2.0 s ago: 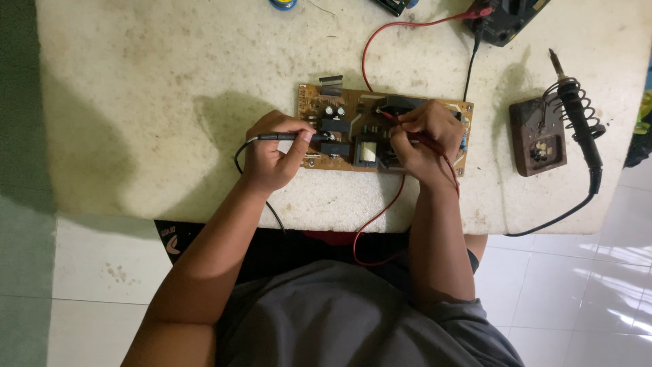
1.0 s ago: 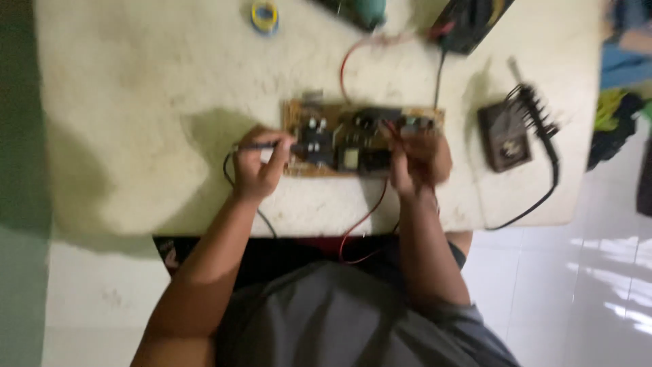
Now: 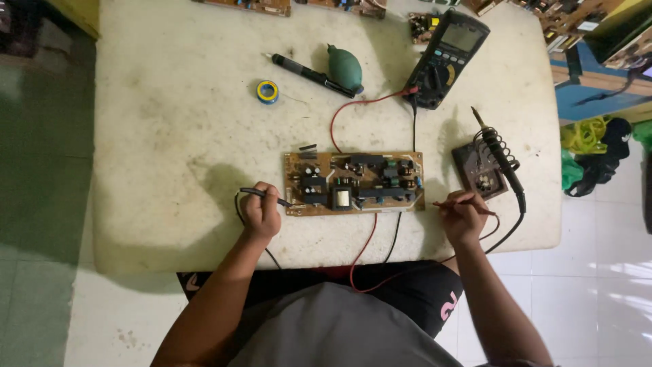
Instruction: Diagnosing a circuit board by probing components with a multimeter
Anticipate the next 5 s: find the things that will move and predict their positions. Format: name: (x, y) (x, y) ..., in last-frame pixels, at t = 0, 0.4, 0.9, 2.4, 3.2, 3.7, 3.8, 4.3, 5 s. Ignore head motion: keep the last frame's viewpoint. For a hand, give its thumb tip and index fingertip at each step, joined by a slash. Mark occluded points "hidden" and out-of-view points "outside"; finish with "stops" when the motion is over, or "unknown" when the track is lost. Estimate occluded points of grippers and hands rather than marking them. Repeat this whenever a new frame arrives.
black multimeter probe: (265, 195) (255, 180) (287, 155) (330, 156) stops
red multimeter probe: (464, 207) (463, 216) (459, 225) (380, 206) (371, 203) stops
left hand: (273, 188)/(278, 200) (270, 172)/(276, 182) (297, 149)/(300, 159) (343, 165)/(342, 164) stops
right hand: (457, 207)/(459, 203) (457, 212)/(461, 212) (449, 217)/(458, 220) (375, 204)/(378, 206) (366, 199)/(368, 205) stops

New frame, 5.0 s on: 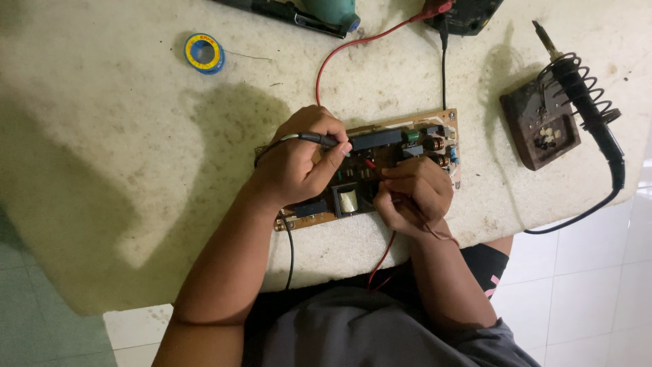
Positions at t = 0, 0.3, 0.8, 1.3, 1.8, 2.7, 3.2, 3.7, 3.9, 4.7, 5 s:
black multimeter probe: (320, 140) (335, 154) (338, 152) (339, 153) (339, 152) (326, 149) stops
red multimeter probe: (391, 182) (391, 183) (405, 193) (403, 193) (403, 193) (403, 193) (402, 193) (419, 182) stops
left hand: (347, 144)/(344, 144) (360, 156)/(357, 157) (363, 154)/(360, 154) (361, 153)/(359, 153) (361, 153)/(359, 153) (352, 152)/(350, 152) (347, 145)/(344, 151) stops
right hand: (383, 178)/(386, 187) (383, 179)/(387, 187) (394, 182)/(396, 191) (393, 183)/(394, 193) (393, 184)/(394, 193) (394, 183)/(394, 193) (393, 183)/(394, 194) (408, 171)/(411, 176) (435, 217)/(410, 174) (403, 168)/(406, 173) (407, 165)/(406, 174)

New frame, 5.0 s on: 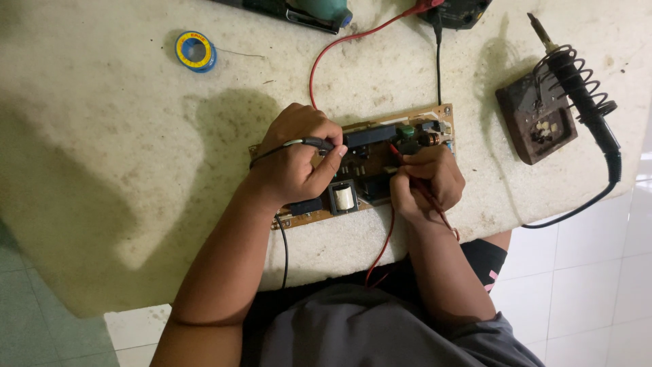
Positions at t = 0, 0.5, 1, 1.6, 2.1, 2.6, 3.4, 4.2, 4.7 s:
black multimeter probe: (319, 144) (318, 143) (294, 120) (141, 222) (128, 205) (117, 199) (388, 208) (371, 165) (350, 158)
red multimeter probe: (415, 176) (417, 175) (448, 151) (476, 122) (473, 140) (459, 149) (449, 150) (434, 151) (439, 155)
left hand: (345, 143)/(339, 149) (344, 142)/(340, 147) (323, 134)/(323, 130) (152, 210)/(150, 213) (129, 197)/(128, 199) (117, 189)/(118, 191) (412, 199)/(403, 190) (399, 154)/(392, 147) (376, 147)/(369, 141)
right hand: (407, 160)/(405, 170) (403, 156)/(408, 164) (461, 138)/(459, 155) (478, 127)/(490, 127) (470, 143)/(484, 142) (452, 151)/(466, 156) (443, 147)/(455, 154) (426, 146)/(438, 152) (436, 151)/(451, 157)

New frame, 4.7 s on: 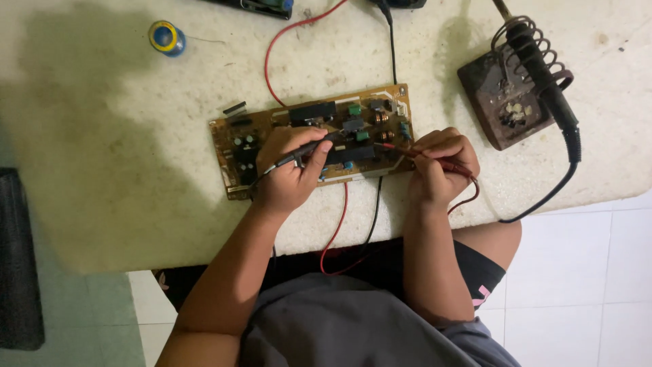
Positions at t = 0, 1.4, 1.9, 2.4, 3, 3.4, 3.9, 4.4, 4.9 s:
black multimeter probe: (304, 150) (302, 145) (321, 181) (361, 195) stops
red multimeter probe: (422, 157) (461, 156) (421, 188) stops
left hand: (330, 142)/(323, 136) (327, 137)/(320, 131) (350, 165)/(346, 162) (379, 178)/(380, 173) stops
right hand: (419, 152)/(435, 159) (452, 149)/(464, 152) (409, 178)/(420, 189) (416, 176)/(421, 186) stops

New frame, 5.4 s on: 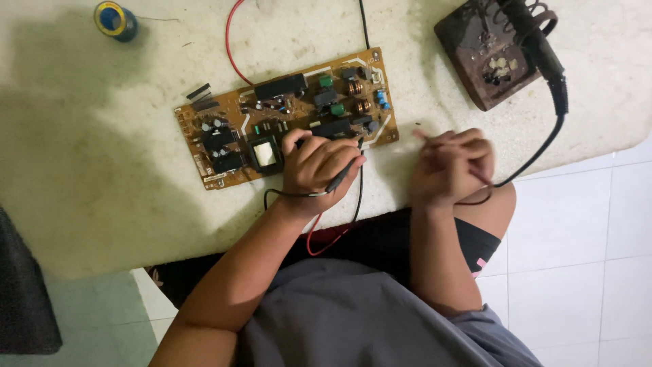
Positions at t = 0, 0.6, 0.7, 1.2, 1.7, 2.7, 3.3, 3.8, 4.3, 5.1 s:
black multimeter probe: (342, 172) (350, 240) (331, 243) (134, 189) (199, 198) (387, 101) (390, 104) (395, 100) stops
red multimeter probe: (450, 156) (464, 130) (471, 128) (495, 90) (482, 102) (467, 122) stops
left hand: (358, 157)/(358, 153) (356, 231)/(372, 222) (337, 236)/(352, 228) (140, 177)/(139, 179) (225, 172)/(218, 172) (417, 107)/(409, 101) (414, 105)/(405, 102) (419, 101)/(409, 102) stops
right hand: (437, 138)/(450, 161) (454, 123)/(462, 119) (457, 118)/(467, 118) (479, 85)/(490, 89) (463, 98)/(486, 106) (458, 114)/(467, 124) (457, 113)/(465, 123) stops

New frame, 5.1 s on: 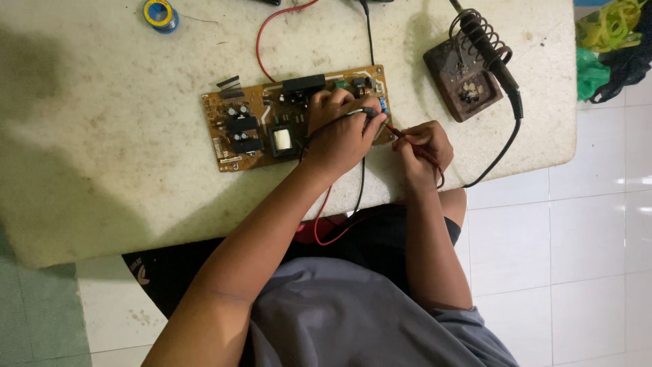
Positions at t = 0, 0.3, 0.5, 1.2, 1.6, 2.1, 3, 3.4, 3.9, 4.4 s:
black multimeter probe: (366, 111) (354, 129) (275, 144) (181, 132) (184, 130) (181, 132) stops
red multimeter probe: (414, 144) (422, 141) (425, 145) (432, 80) (436, 102) (435, 104) (434, 104) (437, 103) stops
left hand: (382, 116)/(375, 114) (376, 123)/(373, 119) (304, 129)/(300, 124) (203, 121)/(197, 124) (205, 120)/(199, 121) (203, 118)/(197, 121) (203, 118)/(198, 122) (203, 121)/(198, 123) (200, 124)/(195, 129) (199, 123)/(194, 129)
right hand: (405, 137)/(410, 144) (414, 134)/(422, 140) (416, 135)/(425, 142) (420, 77)/(427, 79) (426, 99)/(439, 105) (423, 100)/(435, 106) (422, 100)/(433, 106) (425, 100)/(437, 106) (430, 98)/(443, 102) (429, 97)/(443, 102)

